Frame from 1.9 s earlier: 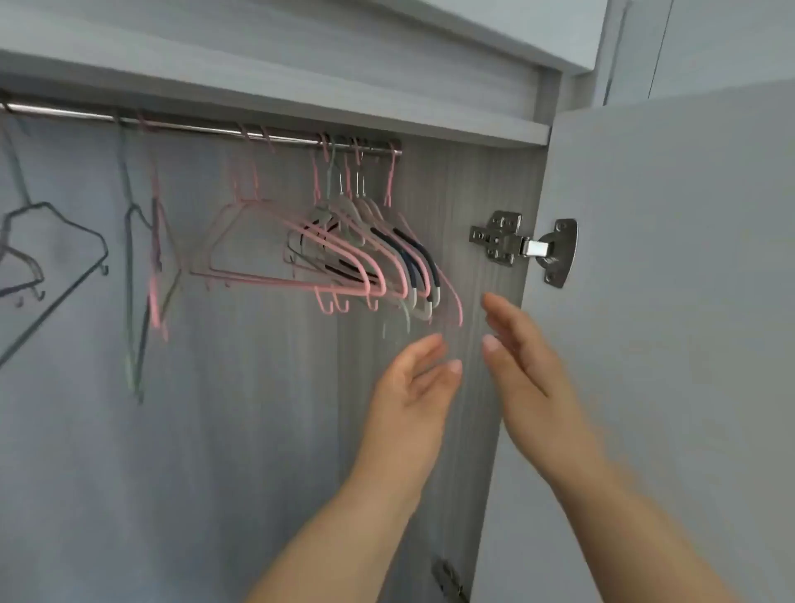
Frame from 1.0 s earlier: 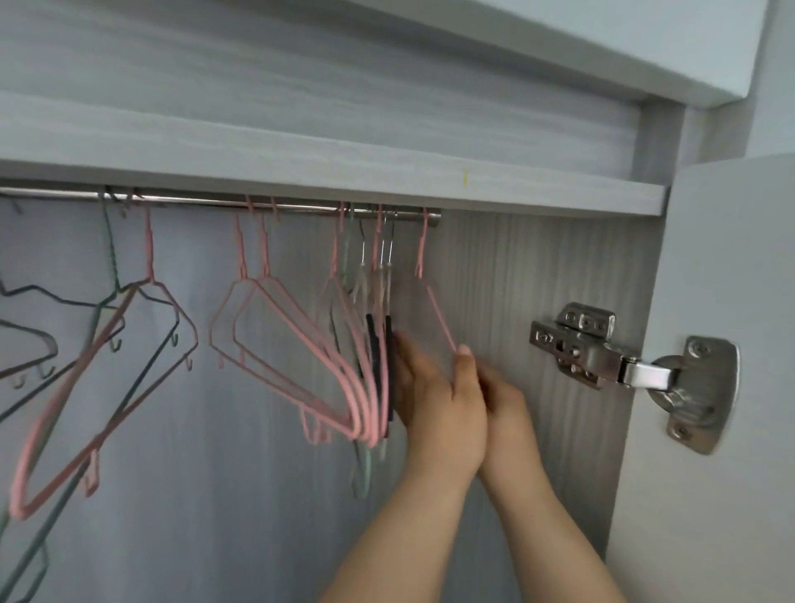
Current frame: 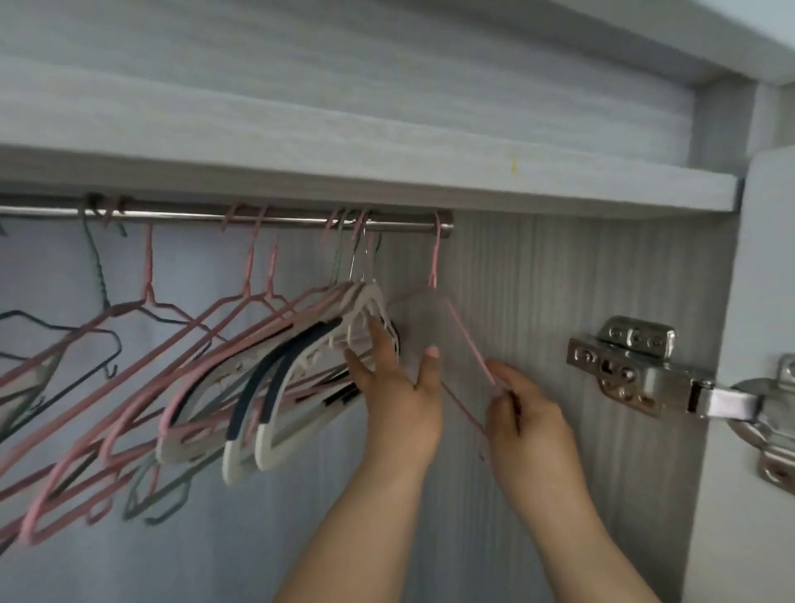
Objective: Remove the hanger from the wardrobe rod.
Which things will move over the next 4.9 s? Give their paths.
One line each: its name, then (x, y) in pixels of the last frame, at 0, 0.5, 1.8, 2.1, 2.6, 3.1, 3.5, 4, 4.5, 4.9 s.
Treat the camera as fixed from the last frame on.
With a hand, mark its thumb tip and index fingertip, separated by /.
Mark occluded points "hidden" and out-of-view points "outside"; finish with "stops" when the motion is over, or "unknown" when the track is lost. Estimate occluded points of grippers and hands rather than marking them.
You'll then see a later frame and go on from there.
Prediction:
pink wire hanger: (447, 361) (454, 360) (467, 390) stops
white and navy plastic hanger: (325, 373) (387, 367) (361, 352) (372, 374) (407, 364) (408, 341) (404, 345) (373, 342) (393, 424) (347, 539)
white and navy plastic hanger: (286, 379) (374, 386) hidden hidden (369, 363) (359, 330) (315, 327) (197, 341) (297, 394) (297, 394)
pink wire hanger: (255, 367) (366, 373) (318, 372) (324, 380) (348, 380) (308, 380) (234, 379) (96, 411) (263, 382) (263, 382)
white and navy plastic hanger: (236, 392) (354, 386) (307, 381) (310, 381) (333, 388) (294, 382) (214, 382) (65, 416) (242, 399) (242, 399)
green wire hanger: (199, 460) (342, 433) (278, 471) (282, 470) (318, 451) (261, 468) (178, 479) (10, 555) (245, 486) (245, 486)
left hand: (434, 341)/(374, 311) (508, 400)/(512, 390) (365, 441)/(349, 358) (372, 423)/(363, 339) (458, 466)/(418, 368) (338, 407)/(358, 338) (263, 408)/(287, 339) (150, 465)/(175, 383) (326, 486)/(361, 446) (328, 531)/(303, 463)
right hand: (497, 390)/(479, 359) (512, 429)/(481, 389) (355, 368)/(345, 393) (370, 339)/(347, 375) (414, 344)/(407, 374) (420, 327)/(417, 344) (423, 329)/(422, 347) (396, 331)/(397, 360) (419, 398)/(411, 405) (463, 503)/(464, 522)

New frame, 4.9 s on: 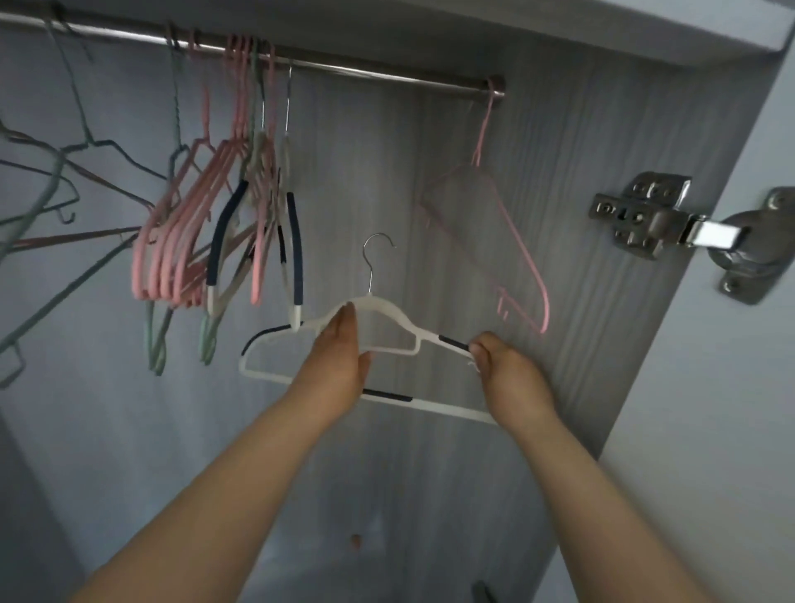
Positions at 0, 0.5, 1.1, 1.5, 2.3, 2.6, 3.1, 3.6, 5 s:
white and navy plastic hanger: (379, 361) (325, 442) (331, 447) (452, 379) (440, 247) (435, 215) (418, 232) (428, 239) (468, 231)
white and navy plastic hanger: (291, 230) (291, 230) (291, 230) (291, 230) (291, 230) (291, 230) (291, 230) (291, 230) (233, 193)
pink wire hanger: (263, 218) (263, 218) (263, 218) (263, 218) (263, 218) (263, 218) (263, 218) (263, 218) (168, 200)
white and navy plastic hanger: (231, 224) (231, 224) (231, 224) (231, 224) (231, 224) (231, 224) (231, 224) (231, 224) (136, 188)
green wire hanger: (226, 292) (226, 292) (226, 292) (226, 292) (226, 292) (226, 292) (226, 292) (226, 292) (91, 280)
left hand: (368, 345)/(349, 297) (263, 424)/(268, 451) (345, 427)/(353, 411) (501, 524)/(453, 397) (500, 358)/(489, 355) (484, 300)/(483, 292) (461, 312)/(458, 303) (458, 317)/(447, 296) (193, 280)/(171, 231)
right hand: (476, 339)/(474, 355) (416, 386)/(432, 376) (326, 407)/(343, 373) (453, 309)/(435, 297) (429, 218)/(436, 176) (423, 184)/(431, 153) (413, 209)/(414, 176) (414, 196)/(434, 170) (210, 177)/(210, 193)

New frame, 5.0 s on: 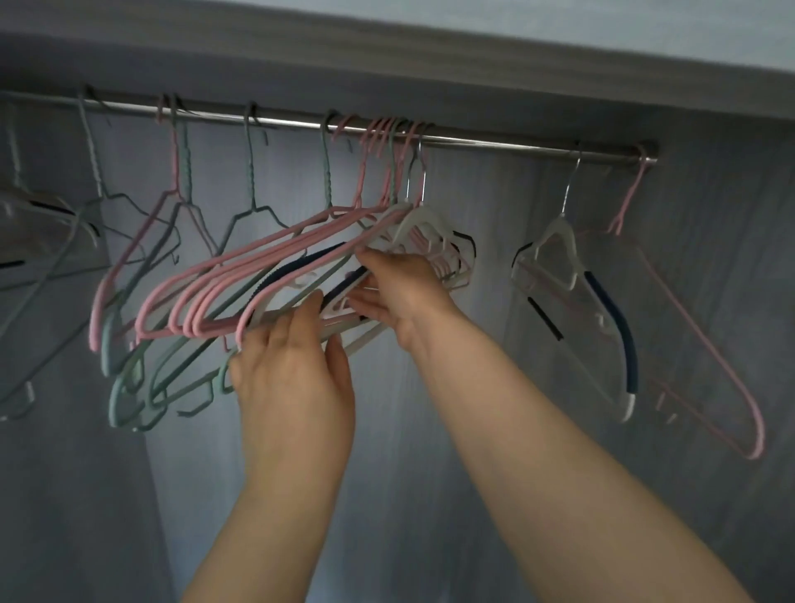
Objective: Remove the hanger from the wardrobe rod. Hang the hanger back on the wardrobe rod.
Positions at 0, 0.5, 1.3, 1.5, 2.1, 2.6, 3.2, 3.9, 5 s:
white and navy plastic hanger: (385, 274) (512, 291) (520, 321) (484, 276) stops
pink wire hanger: (323, 274) (372, 295) (372, 295) (393, 264) (417, 241) (437, 226) (415, 372) (401, 522) (427, 473)
white and navy plastic hanger: (304, 267) (353, 289) (353, 289) (365, 280) (377, 261) (402, 232) (398, 272) (356, 284) (356, 284)
green wire hanger: (255, 348) (289, 383) stops
left hand: (329, 347)/(317, 299) (504, 343)/(518, 272) (492, 350)/(468, 275) (373, 291)/(345, 219) (353, 347)/(387, 295) (389, 253)/(414, 226) (358, 318)/(381, 282) (219, 531)/(237, 515) outside/(425, 557)
right hand: (352, 247)/(351, 262) (509, 260)/(504, 270) (489, 234)/(513, 197) (391, 227)/(388, 226) (403, 257)/(399, 276) (417, 220)/(416, 234) (420, 341)/(405, 335) (441, 462)/(462, 482) (451, 396)/(426, 373)

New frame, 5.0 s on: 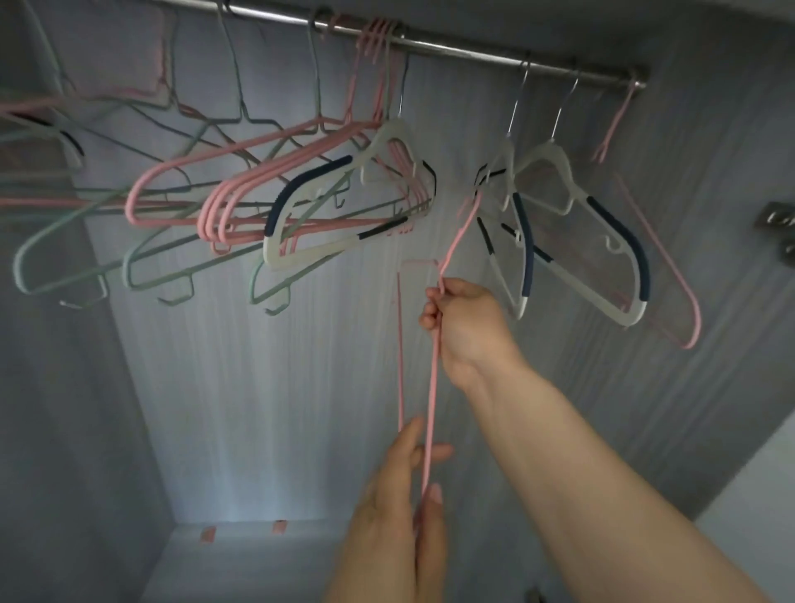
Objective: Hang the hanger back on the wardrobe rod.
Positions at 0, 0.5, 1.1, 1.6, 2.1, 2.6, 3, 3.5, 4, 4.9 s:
pink wire hanger: (422, 361) (442, 177) (456, 236) (470, 202) stops
white and navy plastic hanger: (354, 199) (354, 199) (354, 199) (379, 189) (405, 155) (374, 227) (319, 357) (388, 453) (413, 461) (405, 255)
left hand: (445, 509)/(427, 407) (443, 301)/(439, 232) (316, 230)/(295, 159) (307, 252)/(325, 232) (354, 99)/(359, 110) (310, 161)/(331, 171) (151, 336)/(176, 334) (241, 410)/(218, 366) (327, 407)/(334, 365) (424, 356)/(438, 337)
right hand: (440, 308)/(417, 286) (443, 154)/(436, 122) (455, 167)/(475, 142) (385, 217)/(393, 181) (393, 220)/(399, 182) (396, 225)/(416, 213) (379, 261)/(366, 303) (378, 405)/(357, 384) (371, 332)/(356, 313) (413, 216)/(412, 196)

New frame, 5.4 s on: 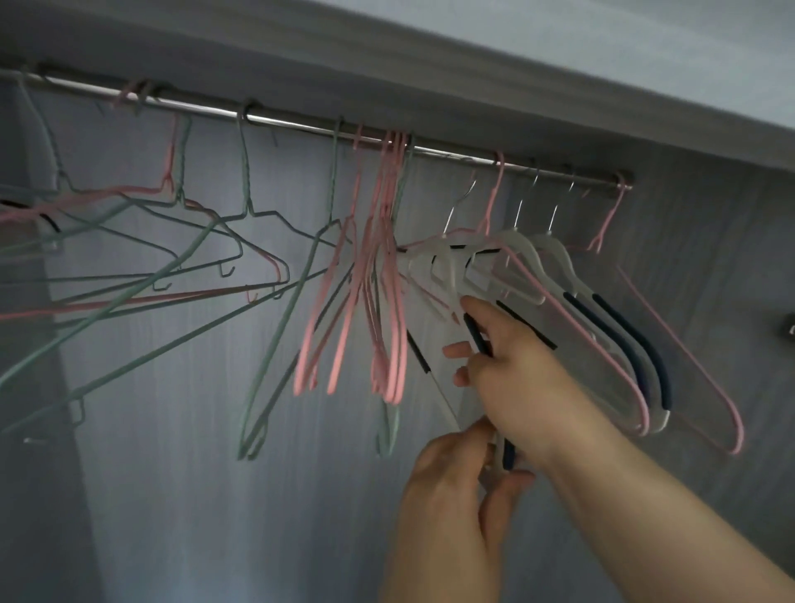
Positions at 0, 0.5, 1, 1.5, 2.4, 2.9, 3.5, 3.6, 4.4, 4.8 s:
white and navy plastic hanger: (457, 348) (468, 304) (492, 283) (514, 331) stops
green wire hanger: (391, 348) (391, 348) (391, 348) (410, 313) (454, 338) stops
pink wire hanger: (395, 311) (395, 311) (395, 311) (395, 311) (361, 281) (396, 249) (414, 216) (407, 248) (306, 456) (293, 594)
left hand: (542, 497)/(524, 412) (545, 515)/(497, 407) (429, 481)/(424, 447) (378, 443)/(387, 385) (346, 353)/(333, 277) (354, 271)/(372, 241) (366, 201)/(382, 178) (358, 220)/(376, 207) (180, 508)/(244, 417) outside
right hand: (468, 349)/(453, 282) (481, 292)/(464, 268) (478, 296)/(452, 251) (367, 313)/(357, 311) (382, 263)/(360, 272) (376, 296)/(345, 262) (402, 270)/(367, 236) (395, 280)/(365, 250) (392, 434)/(400, 380) (398, 498)/(414, 438)

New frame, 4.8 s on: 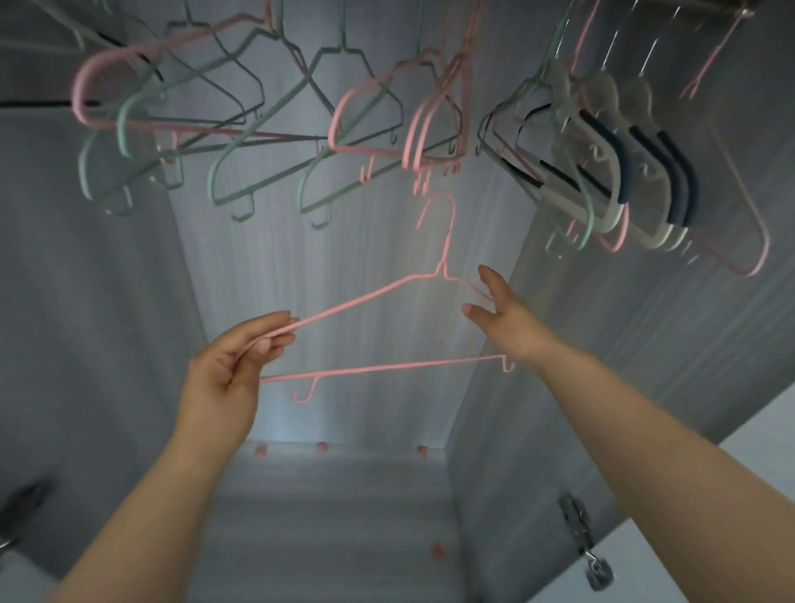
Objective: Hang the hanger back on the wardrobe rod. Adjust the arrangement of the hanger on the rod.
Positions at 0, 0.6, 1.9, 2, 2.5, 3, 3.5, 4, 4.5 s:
pink wire hanger: (397, 326) (477, 371) (496, 123) (494, 130) (515, 134) (550, 155) stops
pink wire hanger: (441, 118) (441, 118) (441, 118) (441, 118) (441, 118) (478, 79) (481, 99) (493, 307) (425, 368)
left hand: (271, 334)/(298, 317) (374, 399)/(350, 374) (490, 219)/(507, 198) (486, 220)/(500, 200) (469, 221)/(457, 208) (480, 209)/(474, 176) (475, 227)/(462, 178) (399, 341)/(378, 315) (340, 367)/(330, 342)
right hand: (463, 303)/(477, 268) (484, 350)/(456, 344) (511, 107)/(501, 79) (505, 115)/(497, 92) (491, 42)/(473, 67) (480, 79)/(463, 94) (475, 126)/(468, 118) (478, 280)/(471, 282) (474, 363)/(475, 370)

